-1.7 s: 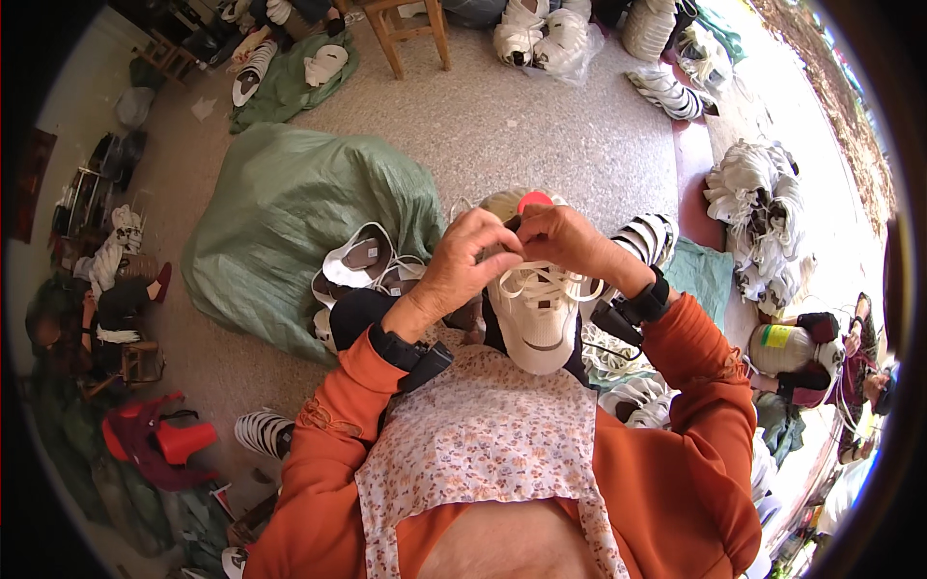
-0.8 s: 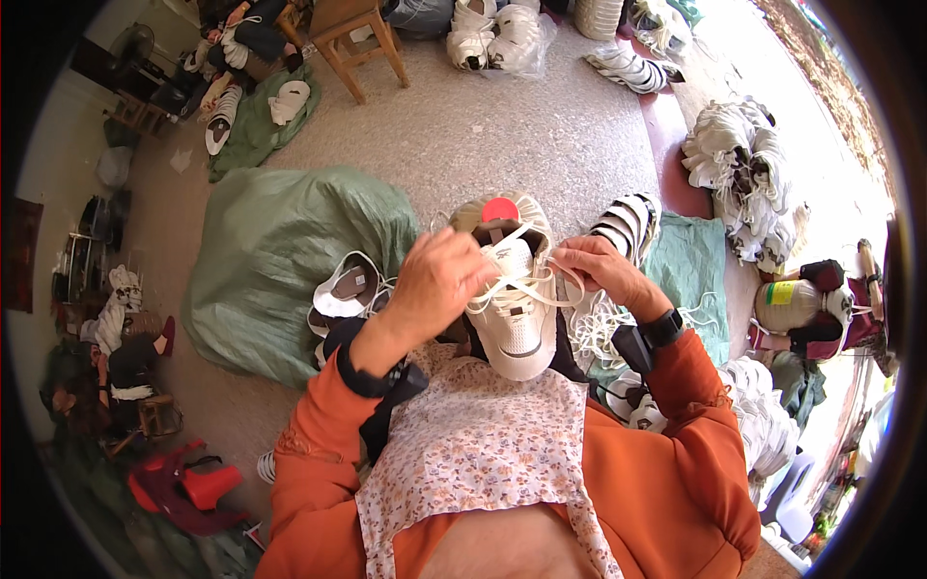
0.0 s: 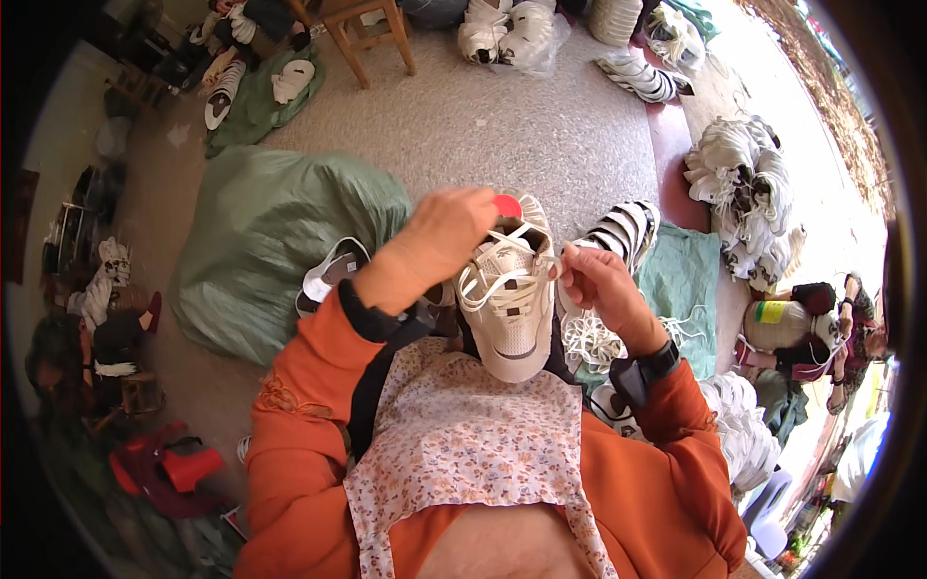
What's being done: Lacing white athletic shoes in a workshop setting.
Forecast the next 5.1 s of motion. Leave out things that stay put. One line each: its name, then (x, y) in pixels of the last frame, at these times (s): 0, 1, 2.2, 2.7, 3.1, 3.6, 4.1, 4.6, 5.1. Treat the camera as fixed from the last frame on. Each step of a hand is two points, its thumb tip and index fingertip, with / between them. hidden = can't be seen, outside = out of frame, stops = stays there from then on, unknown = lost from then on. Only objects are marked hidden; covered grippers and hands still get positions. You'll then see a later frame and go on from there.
white laced shoe upper: (510, 301) (504, 308) (509, 310) (508, 315) (503, 313) (529, 377) stops
left hand: (486, 222)/(480, 221) (476, 308)/(469, 293) (481, 299)/(482, 282) (496, 315)/(495, 283) (454, 213)/(457, 205) (521, 279)/(514, 257) (522, 293)/(520, 271) (425, 170)/(426, 165) (450, 189)/(441, 180)
right hand: (576, 245)/(560, 274) (552, 285)/(542, 267) (567, 284)/(559, 269) (555, 290)/(563, 272) (543, 250)/(537, 228) (423, 338)/(370, 314) (435, 348)/(399, 328) (429, 313)/(388, 243) (381, 388)/(361, 358)

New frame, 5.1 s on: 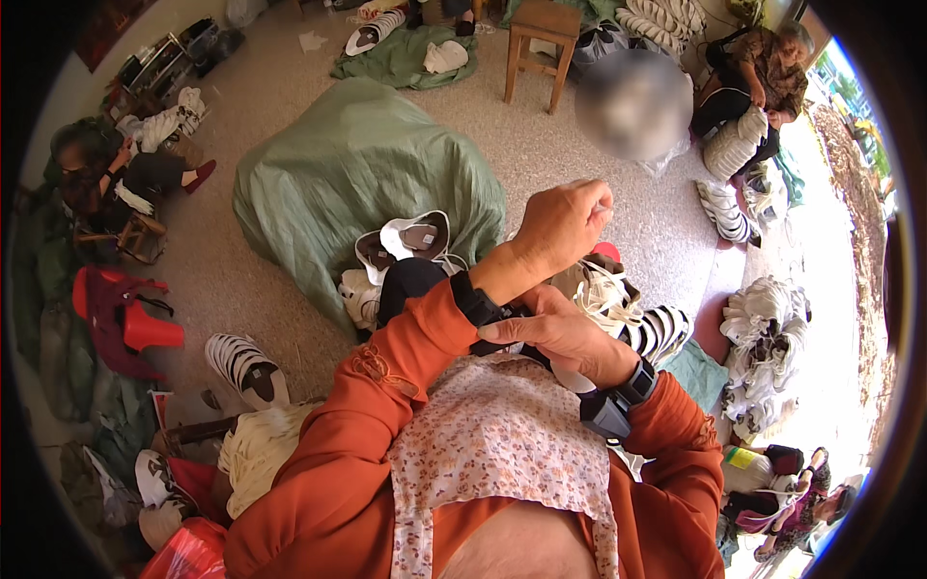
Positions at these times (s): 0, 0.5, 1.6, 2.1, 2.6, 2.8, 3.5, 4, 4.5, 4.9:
left hand: (607, 215)/(604, 205) (603, 238)/(603, 224) (652, 326)/(682, 299) (655, 309)/(645, 290) (647, 317)/(639, 304) (651, 330)/(646, 296) (631, 371)/(667, 330) (613, 381)/(666, 342) (605, 385)/(664, 353) (628, 357)/(656, 359)
right hand: (489, 333)/(472, 302) (491, 341)/(475, 310) (641, 202)/(625, 190) (677, 208)/(676, 195) (662, 207)/(659, 195) (668, 208)/(666, 196) (707, 250)/(707, 239) (707, 271)/(708, 260) (700, 263)/(695, 256) (669, 256)/(667, 247)

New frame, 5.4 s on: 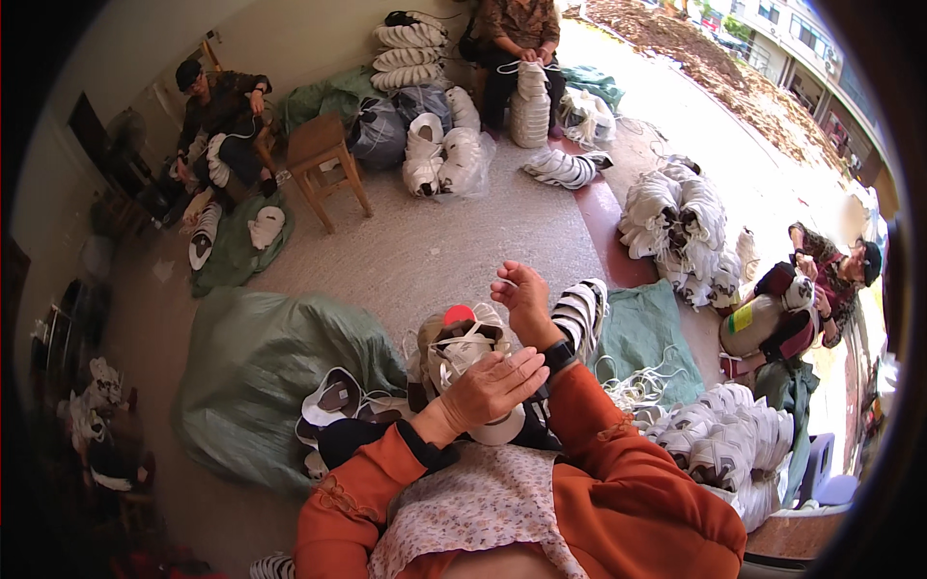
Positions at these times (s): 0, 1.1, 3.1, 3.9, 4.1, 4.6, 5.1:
white laced shoe upper: (475, 376) (478, 379) (477, 380) (568, 299) (574, 337) (551, 365) (544, 389)
white shoelace: (463, 352) (473, 359) (439, 364) (535, 293) hidden hidden hidden
left hand: (524, 387)/(545, 368) (429, 339)/(442, 339) (462, 447)/(478, 408) (489, 414)/(513, 378) (417, 416)/(419, 387) (333, 451)/(312, 433) (330, 452)/(312, 433)
right hand: (514, 270)/(507, 263) (504, 327)/(500, 331) (521, 394)/(499, 383) (576, 296)/(568, 276) (567, 332)/(567, 322) (527, 389)/(525, 385) (533, 399)/(536, 394)

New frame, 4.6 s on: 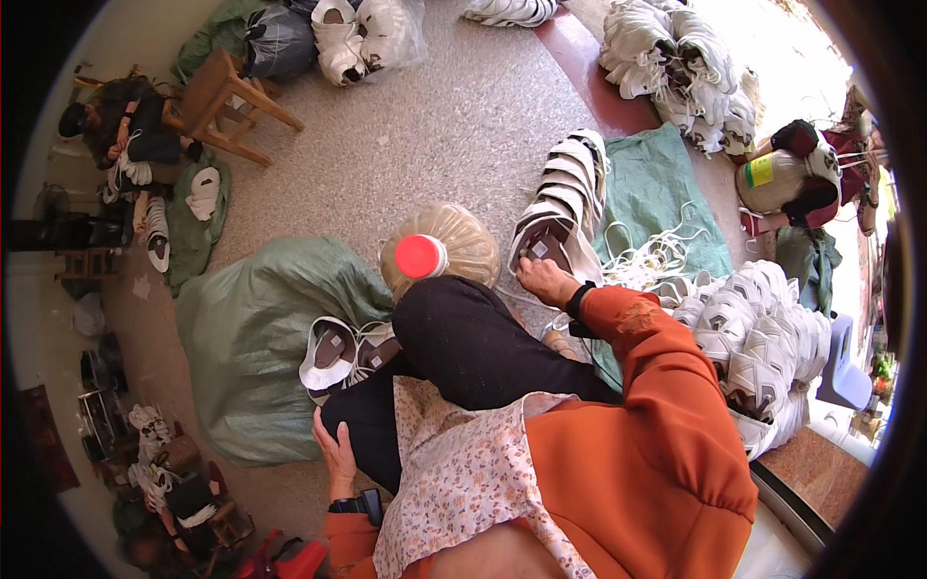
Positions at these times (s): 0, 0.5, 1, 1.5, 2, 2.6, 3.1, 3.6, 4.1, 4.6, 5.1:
white laced shoe upper: (553, 249) (551, 276) (543, 281) (538, 282) (540, 245) (546, 221) hidden hidden hidden hidden hidden
white unlaced shoe upper: (327, 355) (327, 355) (327, 355) (327, 355) (327, 355) (327, 355) (327, 355) (316, 358) (217, 423) (420, 318) (600, 200)
white unlaced shoe upper: hidden hidden hidden hidden hidden (314, 392) (326, 387) (322, 385) (261, 435) (329, 408) (419, 332)
left hand: (342, 423)/(317, 408) (340, 423)/(317, 407) (339, 423)/(317, 408) (336, 421)/(316, 407) (333, 423)/(314, 408) (329, 414)/(341, 405) (337, 393)/(328, 393) (302, 370)/(301, 367) (198, 407)/(200, 401) (303, 403)/(315, 362) (414, 396)/(395, 339)
right hand: (531, 280)/(528, 275) (540, 287)/(542, 279) (543, 302)/(575, 275) (556, 279)/(558, 287) (567, 244)/(565, 239) (564, 249)/(569, 248) (444, 325)/(419, 284) (440, 321)/(417, 285) (417, 324)/(392, 267) (440, 272)/(396, 252) (605, 196)/(586, 176)

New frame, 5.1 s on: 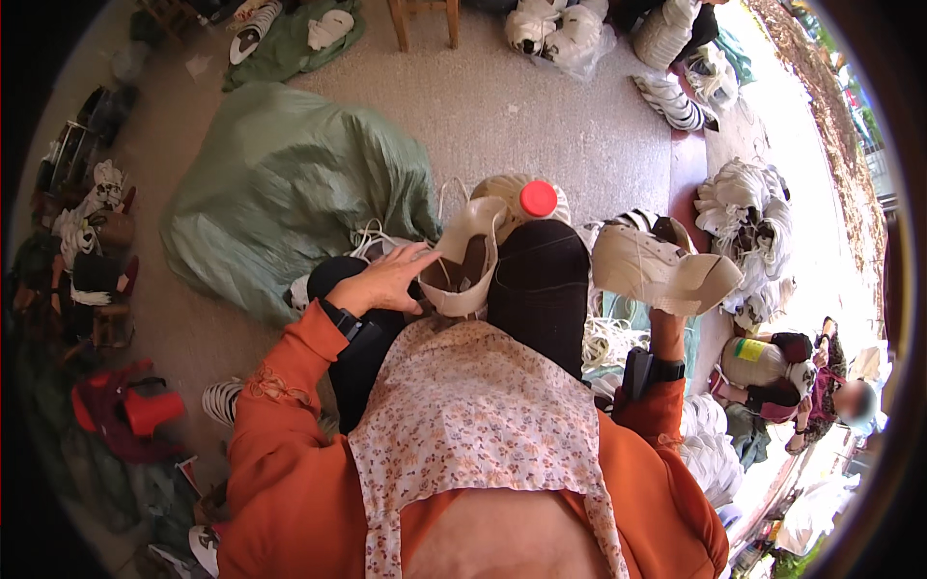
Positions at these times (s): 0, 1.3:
white unlaced shoe upper: (662, 266) (539, 263)
white unlaced shoe upper: (463, 261) (429, 279)
left hand: (416, 310)/(439, 251) (409, 196)/(443, 222)
right hand: (675, 263)/(668, 244) (590, 267)/(595, 235)

